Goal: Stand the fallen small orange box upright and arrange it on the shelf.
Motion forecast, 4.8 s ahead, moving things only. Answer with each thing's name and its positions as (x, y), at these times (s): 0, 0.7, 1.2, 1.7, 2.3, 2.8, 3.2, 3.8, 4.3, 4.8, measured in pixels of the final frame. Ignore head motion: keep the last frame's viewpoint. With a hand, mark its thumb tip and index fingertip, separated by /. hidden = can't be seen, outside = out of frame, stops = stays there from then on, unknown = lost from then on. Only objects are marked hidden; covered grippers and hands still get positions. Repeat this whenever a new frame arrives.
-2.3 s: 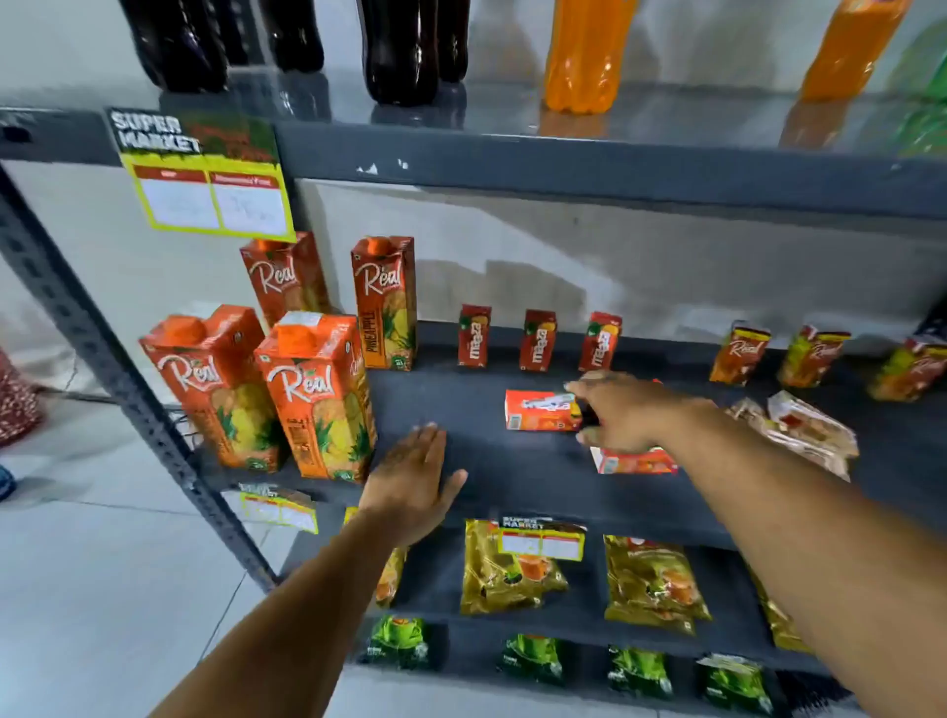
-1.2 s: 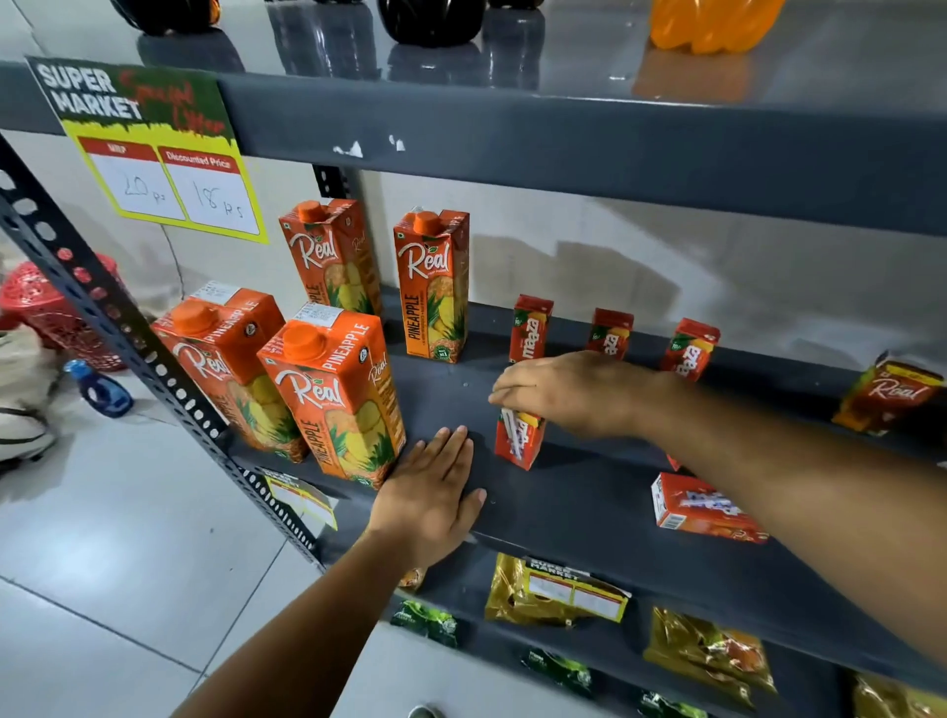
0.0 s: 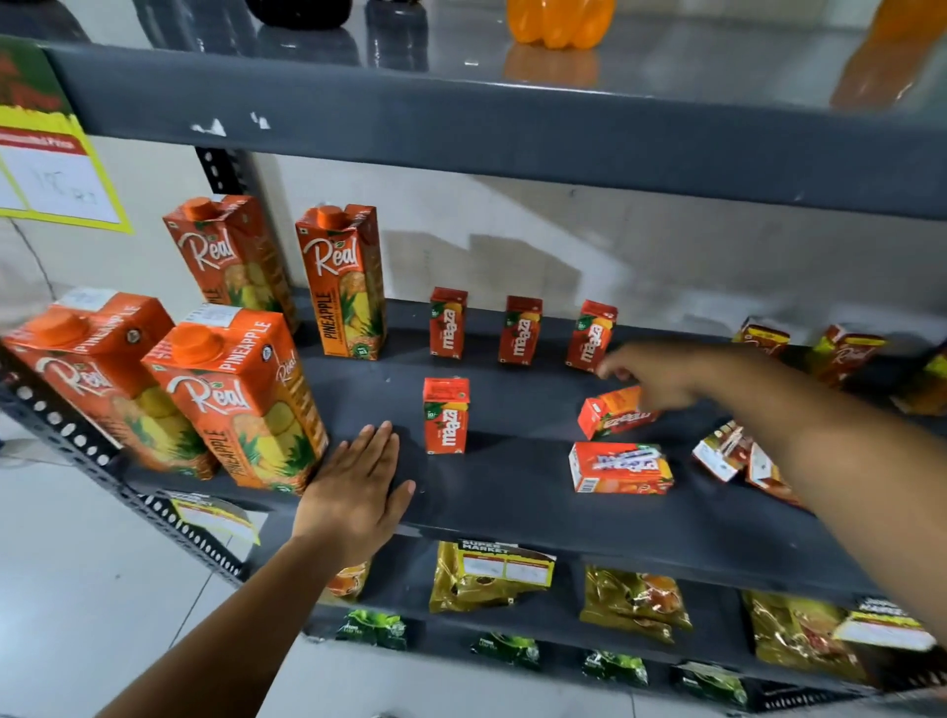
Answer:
small orange Maaza box: (617, 413) (603, 423) (604, 420) (623, 426) (536, 399) (529, 407) stops
small orange Maaza box: (620, 468) (620, 468) (620, 468) (620, 468) (620, 468) (620, 468) (620, 468) (618, 468) (619, 464) (610, 414)
right hand: (638, 410)/(608, 385) (597, 425)/(561, 407) (605, 426)/(575, 401) (581, 429)/(575, 383) (513, 385)/(541, 373) (494, 384)/(547, 372) (542, 403)/(511, 396) (614, 502)/(584, 449) (651, 493)/(630, 452) (644, 401)/(589, 386)

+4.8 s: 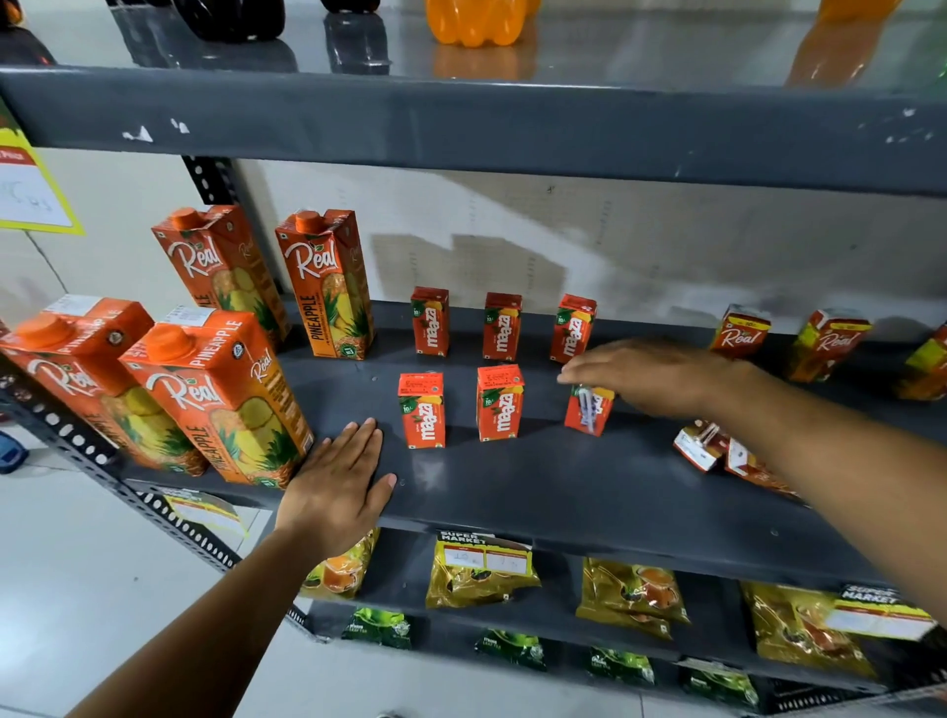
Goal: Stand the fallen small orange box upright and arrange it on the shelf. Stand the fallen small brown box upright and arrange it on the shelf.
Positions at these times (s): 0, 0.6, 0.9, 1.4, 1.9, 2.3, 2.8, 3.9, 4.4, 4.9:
small brown Real juice box: (808, 424) (808, 424) (808, 424) (808, 424) (808, 424) (817, 421) outside outside outside outside
small brown Real juice box: (759, 469) (759, 469) (759, 469) (759, 469) (759, 469) (759, 469) (759, 469) (759, 469) (759, 469) (810, 440)
left hand: (388, 473)/(373, 426) (388, 472)/(374, 425) (389, 473)/(374, 428) (394, 484)/(379, 446) (686, 494)/(652, 446) (688, 500)/(652, 451) (690, 500)/(654, 452) (697, 505)/(645, 452) stops
right hand: (617, 390)/(564, 377) (589, 382)/(609, 370) (571, 365)/(621, 381) (652, 357)/(667, 343) (834, 433)/(811, 395) (795, 432)/(785, 390) (943, 440)/outside outside outside (813, 473)/(825, 443)

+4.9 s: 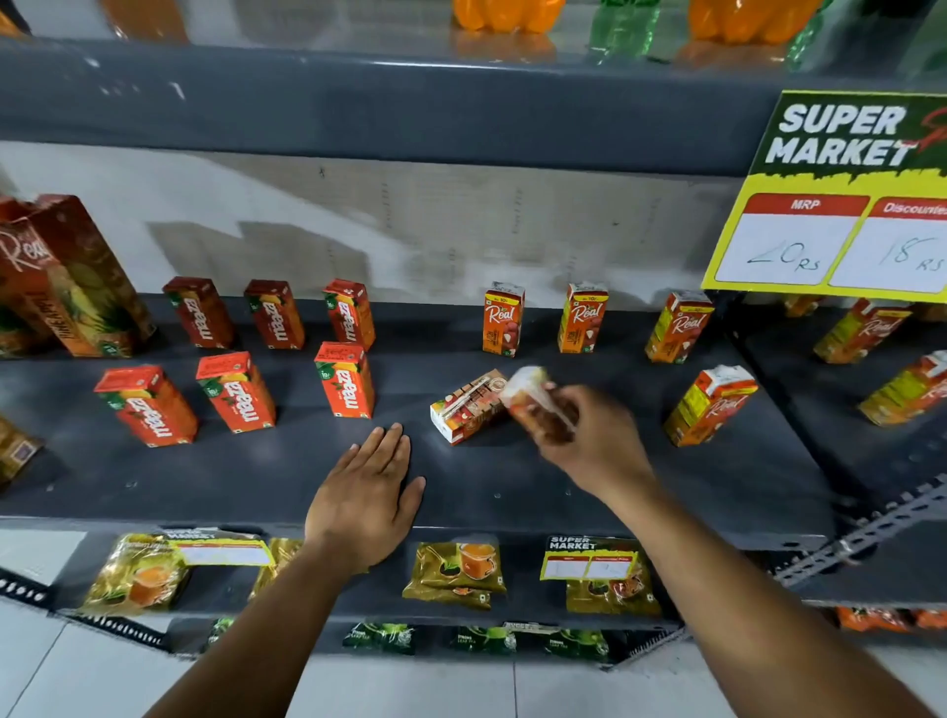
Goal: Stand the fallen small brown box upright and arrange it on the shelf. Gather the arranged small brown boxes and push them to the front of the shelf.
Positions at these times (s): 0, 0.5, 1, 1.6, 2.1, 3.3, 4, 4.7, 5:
small brown Real juice box: (709, 406) (709, 406) (709, 406) (709, 406) (709, 406) (709, 406) (709, 406) (782, 432) (802, 431)
small brown Real juice box: (539, 406) (610, 405) (621, 399) (638, 420) (638, 420) (638, 420) (638, 420) (648, 417) (652, 417)
small brown Real juice box: (471, 406) (471, 406) (471, 406) (471, 406) (468, 415) (531, 406) (535, 408) (594, 412) (593, 414)
left hand: (417, 476)/(401, 431) (418, 476)/(402, 431) (419, 475)/(402, 431) (417, 476)/(402, 432) (419, 475)/(402, 431) (418, 476)/(404, 431) (461, 395)/(454, 398) (592, 373)/(594, 387) (646, 414)/(594, 398)
right hand: (533, 436)/(547, 407) (616, 426)/(638, 392) (621, 394)/(605, 362) (580, 365)/(611, 333) (483, 422)/(448, 382) (495, 372)/(531, 362) (786, 310)/(766, 327) (708, 363)/(688, 374) (722, 369)/(693, 374)

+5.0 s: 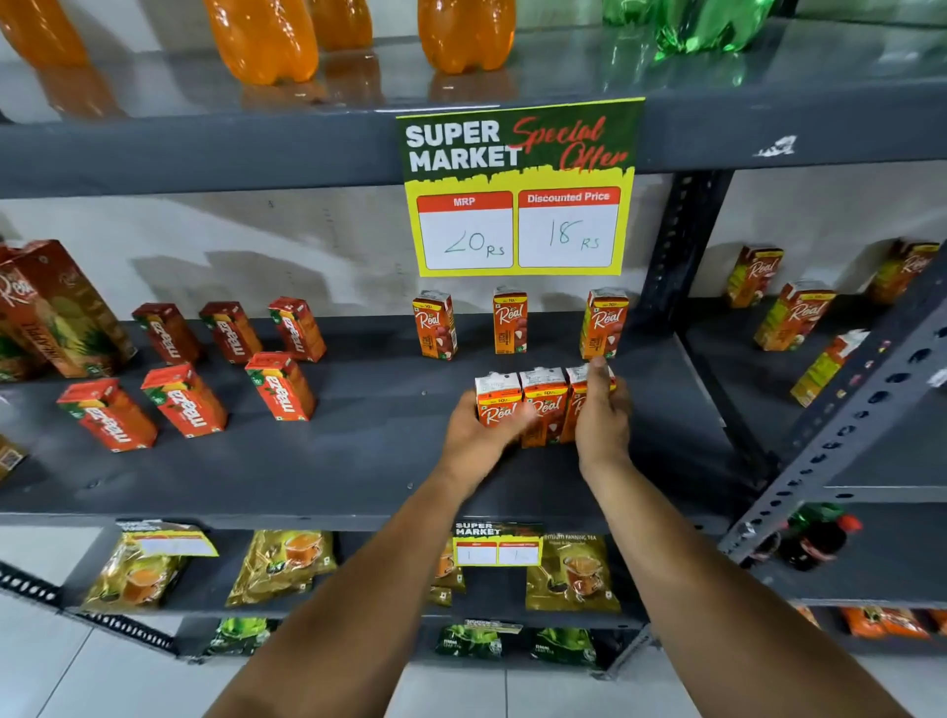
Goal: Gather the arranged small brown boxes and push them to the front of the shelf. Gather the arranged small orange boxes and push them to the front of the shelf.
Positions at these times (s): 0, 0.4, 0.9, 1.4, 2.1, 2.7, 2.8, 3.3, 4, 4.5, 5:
small brown Real juice box: (586, 401) (586, 400) (589, 408) (588, 409) (603, 459) (599, 455) (599, 454) (602, 459) (605, 465) (636, 475) (636, 475)
small brown Real juice box: (543, 406) (541, 408) (543, 409) (543, 411) (554, 460) (552, 456) (553, 456) (557, 456) (558, 459) (556, 455) hidden
small brown Real juice box: (499, 407) (497, 412) (498, 413) (498, 415) (502, 462) (503, 457) (503, 457) (504, 458) (509, 458) (508, 454) hidden
left hand: (533, 403)/(504, 392) (525, 455)/(493, 393) (532, 453)/(512, 404) (527, 459)/(514, 410) (540, 502)/(516, 451) (547, 502)/(519, 447) (548, 504)/(520, 444) (468, 420)/(491, 410) (482, 417)/(513, 415) (208, 503)/(256, 467) (52, 395)/(97, 389)
right hand: (600, 357)/(594, 365) (576, 455)/(593, 396) (556, 450)/(565, 395) (557, 453)/(564, 394) (565, 502)/(572, 431) (567, 502)/(572, 431) (567, 504)/(571, 430) (647, 408)/(602, 401) (636, 416)/(590, 413) (588, 503)/(560, 507) (275, 350)/(310, 347)

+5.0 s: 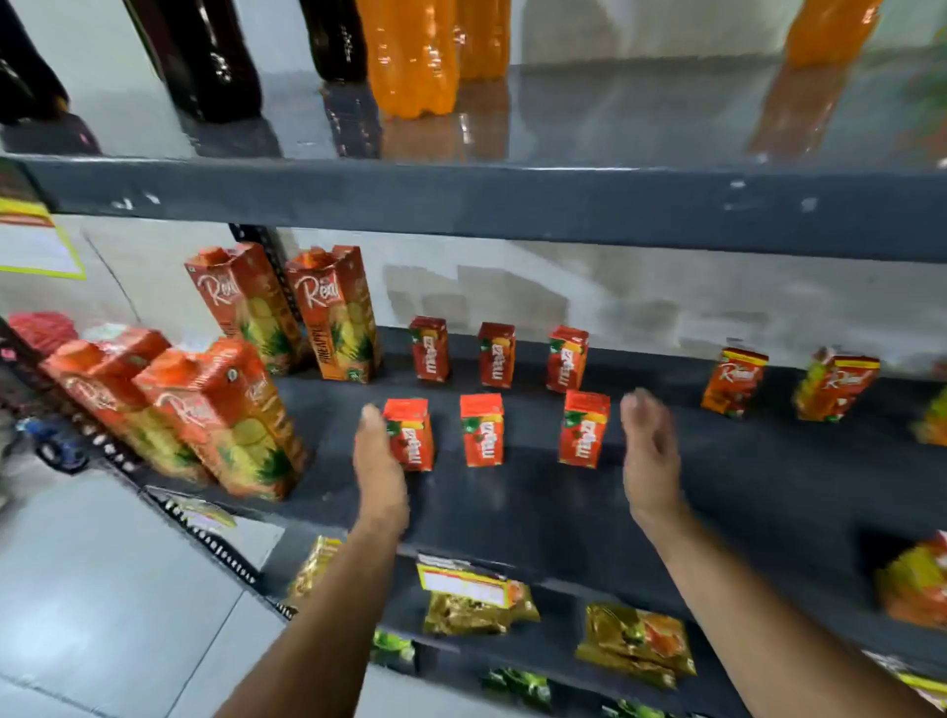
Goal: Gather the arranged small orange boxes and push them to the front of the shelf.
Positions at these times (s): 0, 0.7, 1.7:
small orange Maaza box: (408, 434) (443, 426) (402, 485)
small orange Maaza box: (482, 429) (483, 426) (446, 494)
small orange Maaza box: (583, 429) (527, 424) (504, 503)
left hand: (370, 408)/(396, 405) (442, 401)/(442, 400) (406, 463)/(412, 452)
right hand: (622, 397)/(623, 391) (528, 396)/(516, 401) (492, 471)/(486, 467)

